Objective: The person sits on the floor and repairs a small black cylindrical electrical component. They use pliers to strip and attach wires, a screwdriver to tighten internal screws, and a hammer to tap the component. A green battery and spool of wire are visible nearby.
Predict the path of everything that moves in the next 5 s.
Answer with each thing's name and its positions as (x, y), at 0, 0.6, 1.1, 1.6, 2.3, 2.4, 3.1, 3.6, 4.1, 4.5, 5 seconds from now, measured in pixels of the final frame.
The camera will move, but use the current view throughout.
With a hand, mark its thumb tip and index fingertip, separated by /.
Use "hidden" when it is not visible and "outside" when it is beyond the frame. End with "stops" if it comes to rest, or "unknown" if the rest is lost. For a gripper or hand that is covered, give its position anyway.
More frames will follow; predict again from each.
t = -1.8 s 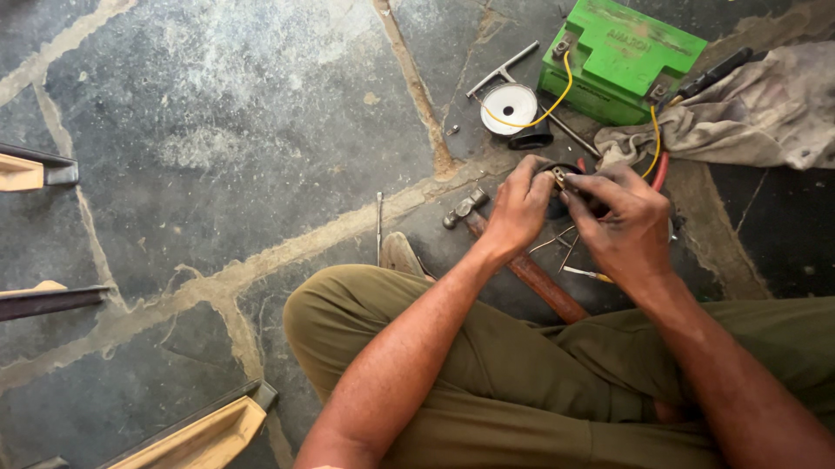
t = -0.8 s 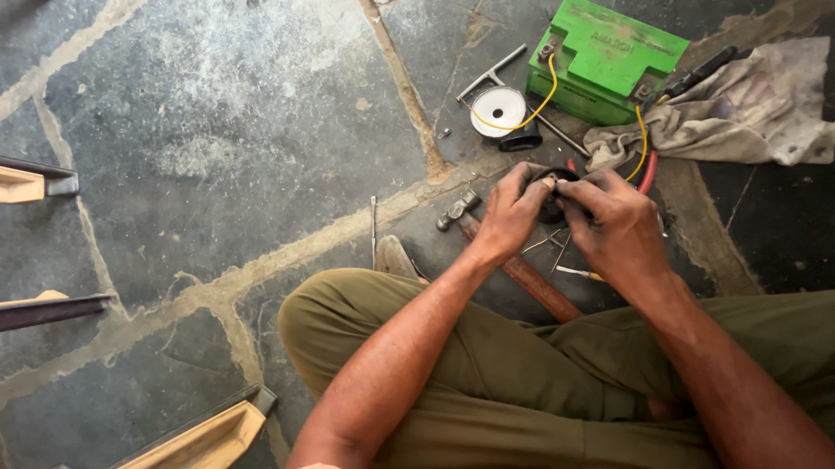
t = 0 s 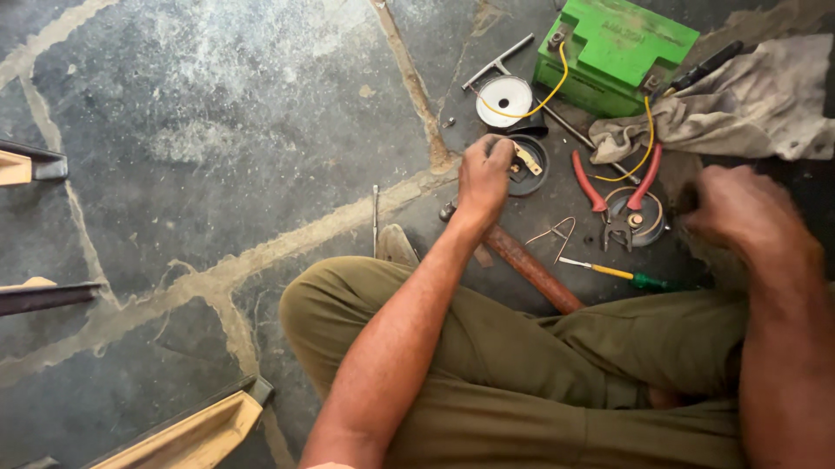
black round horn housing: (521, 165) (523, 165) (525, 165) (527, 168) (526, 169) (527, 169) (553, 182) (559, 188) (575, 198) (572, 201) (552, 182)
left hand: (505, 142)/(512, 146) (511, 143)/(517, 149) (512, 140)/(519, 145) (516, 142)/(521, 149) (512, 143)/(517, 147) (514, 142)/(518, 146) (550, 165)/(550, 167) (555, 171)/(556, 164) (567, 183)/(568, 171) (579, 181)/(583, 168) (554, 160)/(562, 156)
right hand: (688, 225)/(704, 206) (636, 225)/(653, 208) (579, 222)/(568, 200) (561, 222)/(555, 212) (551, 212)/(557, 202) (557, 209)/(558, 196) (575, 171)/(574, 154) (576, 177)/(575, 164) (576, 182)/(582, 161) (584, 180)/(585, 166) (586, 162)/(580, 156)

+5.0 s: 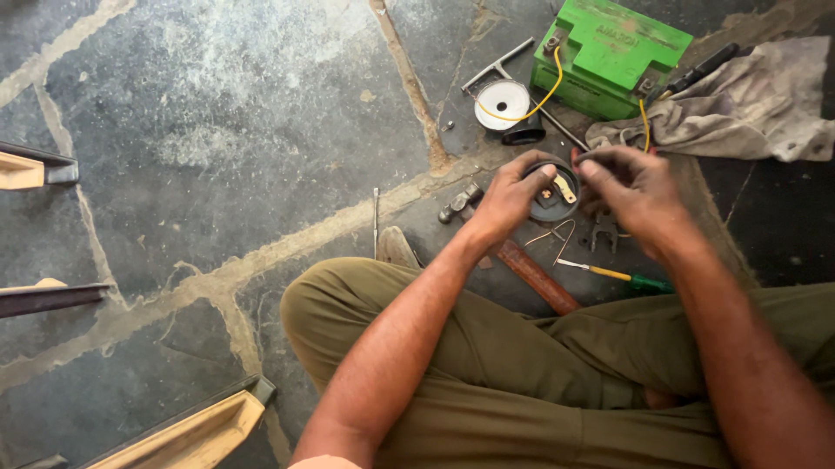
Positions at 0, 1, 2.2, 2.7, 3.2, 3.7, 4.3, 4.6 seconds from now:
black round horn housing: (551, 190) (570, 179) (536, 164) (538, 170) (524, 156) (489, 146) (407, 135) (439, 129)
left hand: (553, 168)/(560, 165) (578, 225)/(564, 146) (520, 149)/(556, 159) (527, 153)/(559, 169) (522, 137)/(536, 148) (484, 126)/(501, 141) (392, 118)/(416, 125) (439, 107)/(453, 124)
right hand: (584, 171)/(578, 165) (595, 162)/(594, 163) (590, 160)/(587, 148) (569, 181)/(566, 165) (580, 162)/(586, 145) (587, 244)/(587, 226) (592, 200)/(603, 184) (778, 127)/(800, 112)

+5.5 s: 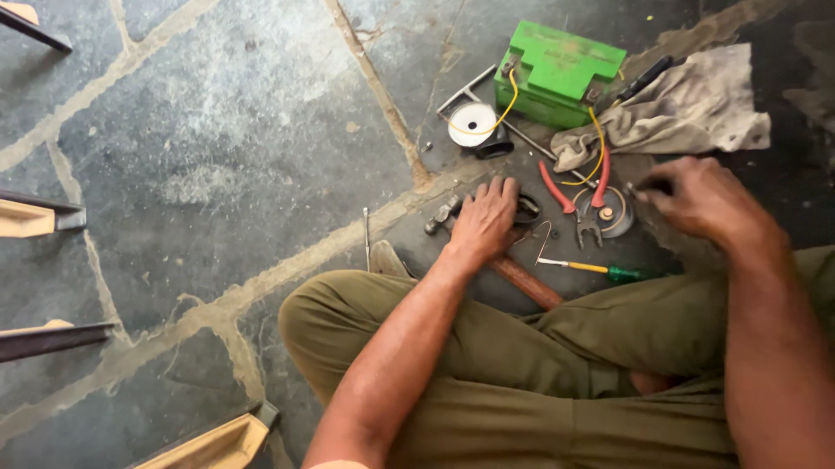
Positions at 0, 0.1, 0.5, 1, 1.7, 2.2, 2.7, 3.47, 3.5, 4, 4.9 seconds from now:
red-handled pliers: (584, 210) (584, 210) (584, 210) (577, 202) (597, 177) (619, 165) (546, 158) (525, 175) (525, 175) (524, 174) (531, 184)
small metal bolt: (630, 188) (609, 185) (552, 196) (508, 151) (516, 159) (518, 157) (512, 152) (500, 143) (500, 143) (507, 151) (511, 161)
left hand: (520, 232)/(511, 191) (528, 238)/(513, 184) (545, 198)/(545, 187) (502, 156)/(499, 149) (507, 164)/(512, 150) (509, 165)/(514, 153) (502, 157)/(507, 146) (490, 152)/(493, 140) (489, 152)/(493, 140) (502, 160)/(504, 149) (506, 168)/(508, 158)
right hand: (642, 202)/(646, 184) (623, 193)/(623, 179) (564, 202)/(558, 193) (555, 251)/(581, 214) (617, 176)/(638, 169) (632, 144)/(627, 148) (541, 194)/(542, 184) (539, 209)/(538, 163) (538, 209)/(538, 164) (535, 208)/(537, 163) (527, 207)/(535, 202)

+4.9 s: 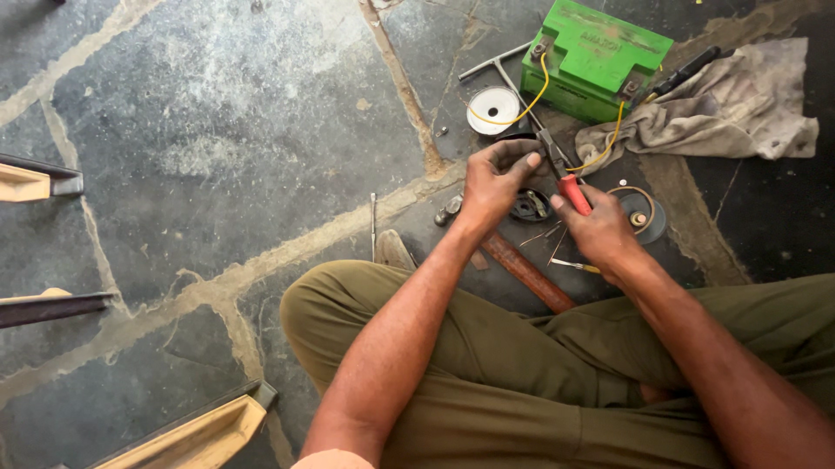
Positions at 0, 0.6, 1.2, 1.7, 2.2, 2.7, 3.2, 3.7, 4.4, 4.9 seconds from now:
small metal bolt: (541, 150) (531, 139) (528, 139) (529, 139) (531, 140) (530, 144) (526, 141) (519, 154) (519, 149) (529, 132)
left hand: (535, 157)/(537, 146) (527, 145)/(528, 133) (519, 145)/(523, 134) (518, 142)/(523, 134) (518, 143)/(533, 136) (518, 149)/(528, 142) (536, 140)/(531, 155) (541, 152)/(523, 167) (536, 149)/(522, 157) (520, 137)/(542, 145)
right hand: (555, 201)/(562, 195) (560, 201)/(571, 175) (560, 205)/(569, 163) (560, 202)/(568, 163) (557, 211)/(550, 199) (559, 214)/(546, 205) (554, 203)/(569, 169) (571, 214)/(568, 167) (567, 215)/(569, 162) (550, 206)/(566, 171)

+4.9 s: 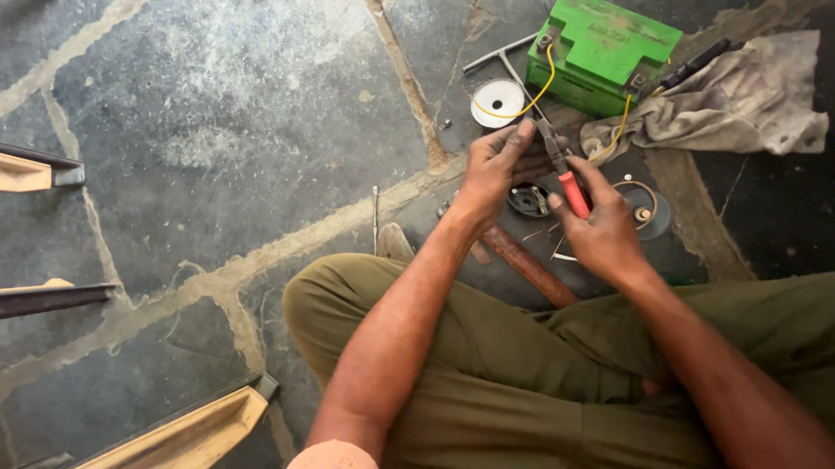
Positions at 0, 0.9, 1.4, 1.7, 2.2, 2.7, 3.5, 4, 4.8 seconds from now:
black round horn housing: (528, 199) (528, 199) (528, 199) (528, 199) (537, 203) (535, 164) (546, 163) (537, 159) (501, 148)
red-handled pliers: (564, 173) (573, 162) (626, 179) (632, 187) (640, 196) (622, 224) (639, 171) stops
left hand: (525, 127)/(547, 135) (522, 125)/(534, 130) (498, 182)/(477, 178) (508, 188)/(494, 153) (547, 233)/(536, 186) (554, 153)/(539, 162) (531, 131)/(564, 152) (520, 129)/(552, 146) (481, 122)/(511, 132)
right hand: (554, 198)/(571, 162) (557, 199)/(558, 179) (621, 207)/(627, 176) (627, 220)/(629, 188) (615, 221)/(625, 196) (610, 241)/(617, 223) (569, 201)/(562, 191) (564, 210)/(547, 202) (588, 208)/(577, 193)

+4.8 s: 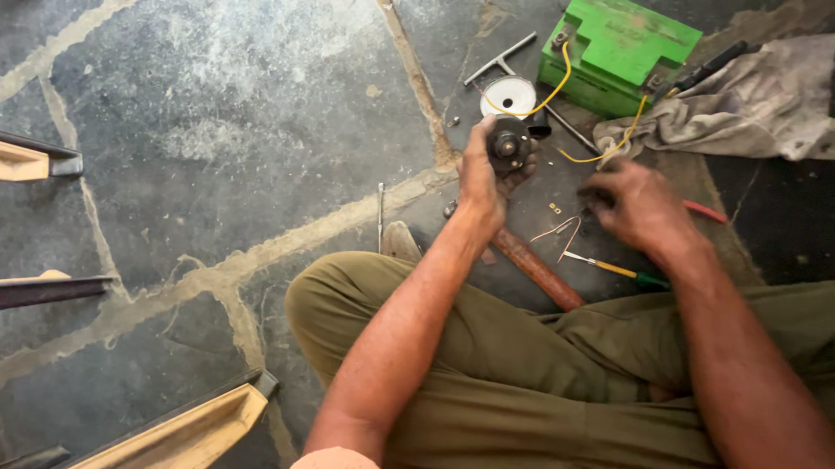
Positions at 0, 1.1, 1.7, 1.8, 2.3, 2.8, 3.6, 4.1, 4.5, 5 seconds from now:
black round horn housing: (508, 145) (552, 168) (547, 167) (547, 166) (550, 171) (551, 172) (556, 175) (555, 178) (559, 178) (560, 173)
left hand: (488, 118)/(518, 128) (540, 135)/(563, 159) (535, 134)/(564, 160) (534, 133)/(564, 159) (542, 138)/(569, 163) (543, 139)/(565, 165) (549, 141)/(571, 170) (546, 146)/(574, 170) (551, 144)/(570, 165) (549, 142)/(571, 159)
right hand: (595, 208)/(584, 192) (581, 176)/(585, 166) (601, 157)/(605, 134) (595, 170)/(596, 138) (582, 186)/(582, 160) (582, 184)/(587, 163) (586, 189)/(582, 165) (589, 187)/(589, 161) (595, 185)/(586, 163) (591, 175)/(588, 157)

